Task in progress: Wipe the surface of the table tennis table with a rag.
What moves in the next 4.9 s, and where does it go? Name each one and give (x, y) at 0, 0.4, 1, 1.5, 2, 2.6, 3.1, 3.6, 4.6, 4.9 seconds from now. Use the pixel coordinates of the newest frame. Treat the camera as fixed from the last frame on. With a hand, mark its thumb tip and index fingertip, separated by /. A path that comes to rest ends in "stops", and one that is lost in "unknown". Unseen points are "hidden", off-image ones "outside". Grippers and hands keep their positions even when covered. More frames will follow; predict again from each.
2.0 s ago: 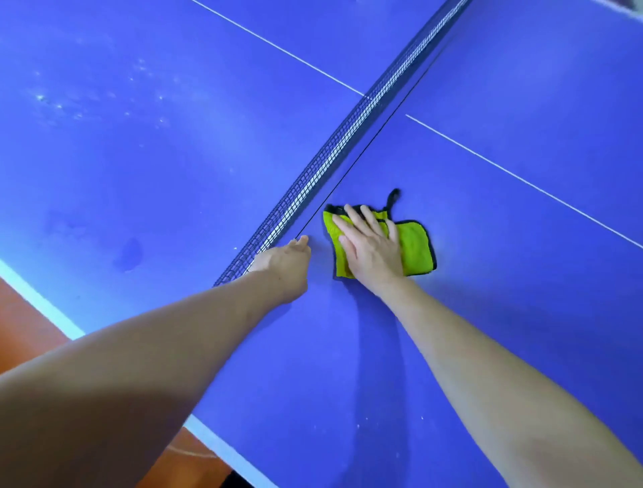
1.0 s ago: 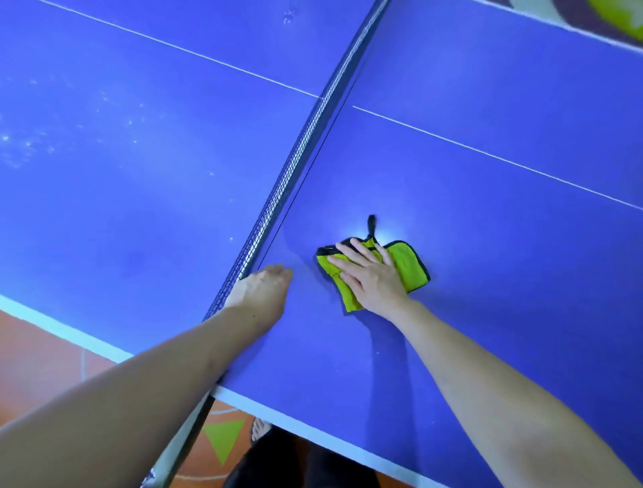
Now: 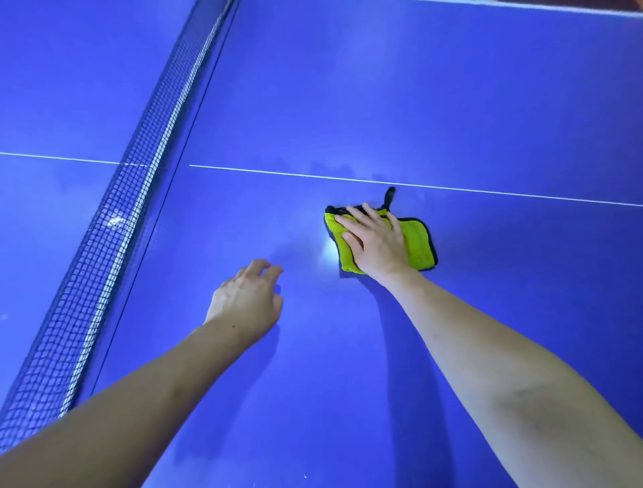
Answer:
lime green rag with black trim: (380, 241) (378, 235) (366, 218) (412, 222) (404, 219) (215, 190) (265, 217) (441, 238) (170, 254) (190, 282)
left hand: (271, 288)/(279, 265) (283, 280)/(287, 257) (282, 281)/(287, 260) (315, 274)/(320, 251) (248, 265)/(254, 242) (143, 272)/(141, 245) (196, 275)/(197, 249) (328, 289)/(330, 266) (103, 336)/(107, 306) (130, 350)/(134, 321)
right hand: (347, 232)/(339, 218) (355, 230)/(390, 215) (345, 206)/(378, 199) (407, 218)/(420, 195) (392, 213)/(406, 191) (192, 189)/(200, 166) (263, 223)/(258, 204) (437, 242)/(440, 217) (148, 262)/(155, 237) (190, 292)/(181, 272)

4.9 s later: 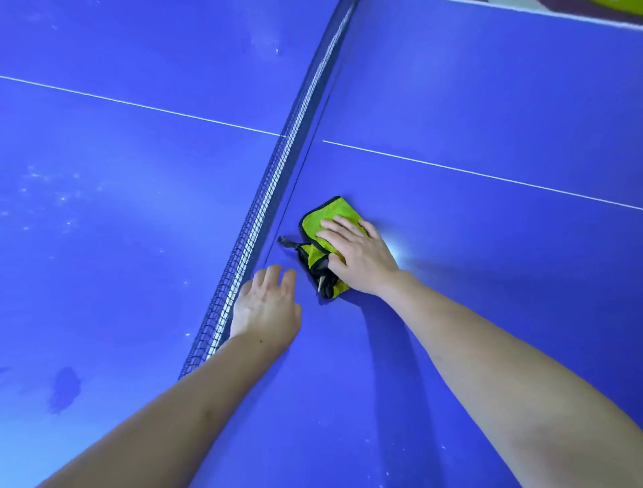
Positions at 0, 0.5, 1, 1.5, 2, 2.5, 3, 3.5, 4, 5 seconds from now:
lime green rag with black trim: (333, 246) (550, 283) (545, 323) (331, 280) (361, 331) (550, 374) (547, 482) (530, 408) (524, 440) (502, 456)
left hand: (290, 297)/(288, 271) (472, 326)/(468, 299) (422, 346)/(424, 317) (239, 388)/(246, 351) (282, 427)/(283, 386) (470, 472)/(464, 428) outside/(441, 485) outside/(396, 477) outside outside
right hand: (336, 255)/(321, 236) (552, 288)/(538, 260) (527, 313)/(541, 297) (308, 277)/(327, 255) (357, 347)/(347, 314) (543, 382)/(539, 345) outside/(500, 468) (505, 403)/(489, 366) (503, 446)/(483, 402) (477, 457)/(462, 413)

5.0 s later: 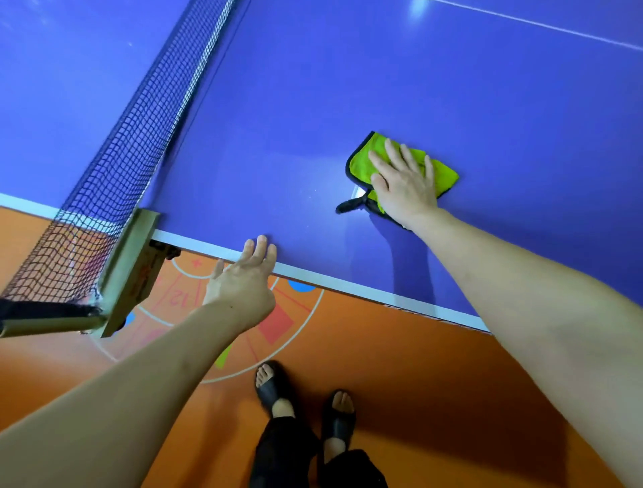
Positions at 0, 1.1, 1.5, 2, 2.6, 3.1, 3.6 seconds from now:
lime green rag with black trim: (398, 178) (353, 207) (348, 165) (320, 176) (295, 240) (292, 162) (278, 197)
left hand: (256, 286)/(271, 244) (212, 268)/(225, 229) (208, 270)/(229, 225) (207, 272)/(226, 225) (208, 271)/(223, 227) (207, 273)/(227, 229) (185, 272)/(201, 239)
right hand: (379, 176)/(373, 155) (332, 205)/(323, 183) (326, 164)/(321, 142) (298, 175)/(290, 155) (280, 246)/(259, 231) (272, 169)/(257, 152) (259, 201)/(245, 185)

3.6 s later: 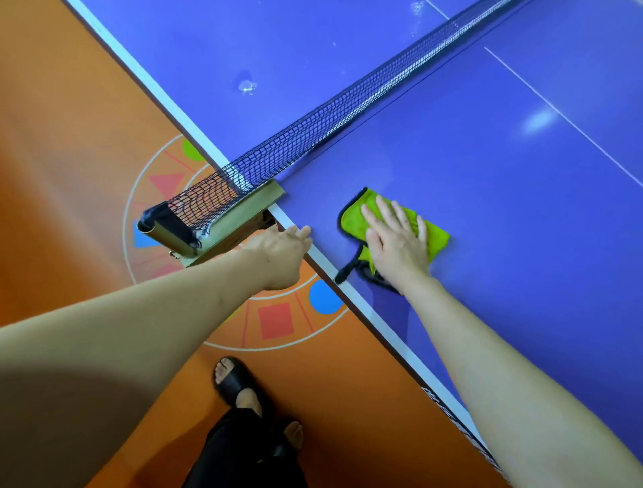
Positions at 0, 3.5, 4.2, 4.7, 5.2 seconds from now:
lime green rag with black trim: (390, 236) hidden hidden hidden (392, 275)
left hand: (287, 255)/(309, 234) (250, 143)/(275, 124) unknown

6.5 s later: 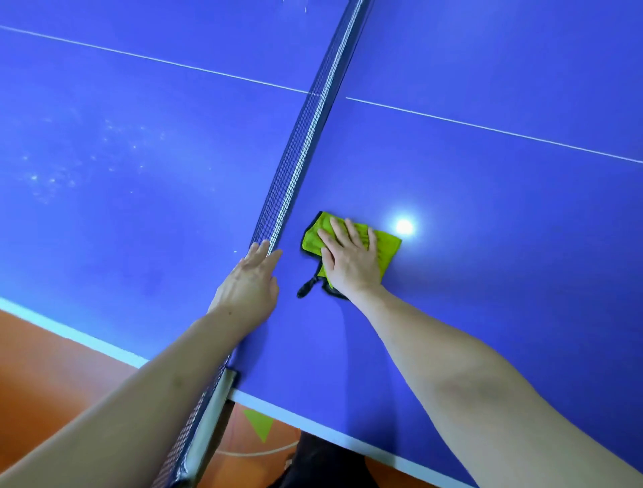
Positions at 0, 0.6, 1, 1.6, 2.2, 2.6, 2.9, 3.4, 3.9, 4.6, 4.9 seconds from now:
lime green rag with black trim: (349, 252) (346, 263) (336, 255) (335, 233) (522, 286) (401, 262) (307, 245) (441, 295) (480, 352) (281, 315) (374, 339)
left hand: (269, 275)/(276, 246) (245, 281)/(262, 248) (235, 276)/(254, 247) (255, 282)/(270, 249) (395, 289)/(405, 258) (283, 288)/(293, 256) (228, 306)/(240, 269) (335, 327)/(348, 291) (339, 353)/(349, 317) (181, 410)/(195, 363) (272, 407)/(286, 362)
right hand: (327, 249)/(325, 232) (319, 267)/(324, 245) (317, 269)/(312, 239) (315, 232)/(324, 207) (511, 281)/(528, 261) (377, 254)/(398, 233) (281, 253)/(292, 228) (420, 299)/(429, 270) (455, 344)/(478, 323) (264, 331)/(267, 303) (363, 353)/(363, 323)

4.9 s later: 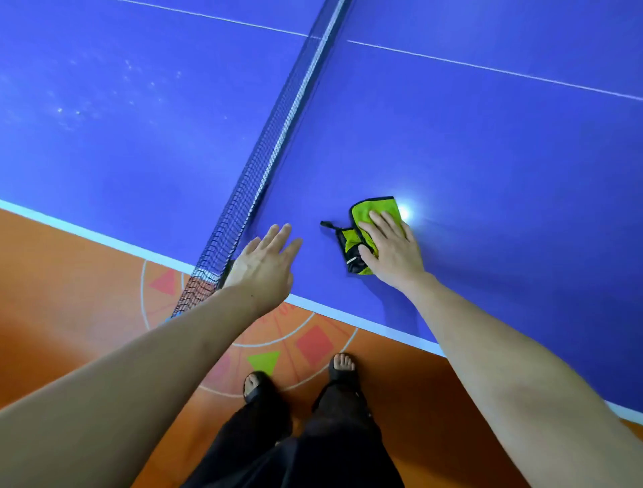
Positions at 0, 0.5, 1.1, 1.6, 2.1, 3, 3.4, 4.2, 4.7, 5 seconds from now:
lime green rag with black trim: (374, 235) (512, 290) (337, 240) (330, 252) (519, 309) (291, 263) (324, 293) (484, 347) (401, 267) (276, 227)
left hand: (286, 266)/(298, 233) (417, 296)/(431, 267) (254, 269)/(259, 236) (275, 274)/(286, 237) (432, 305)/(449, 276) (214, 313)/(229, 275) (255, 324)/(266, 287) (405, 334)/(413, 312) (333, 273)/(339, 246) (192, 258)/(202, 224)
right hand: (364, 245)/(364, 224) (494, 290)/(508, 274) (316, 243)/(329, 226) (314, 265)/(315, 245) (504, 311)/(517, 294) (267, 270)/(281, 252) (305, 304)/(309, 284) (478, 338)/(486, 324) (412, 262)/(416, 249) (284, 219)/(288, 199)

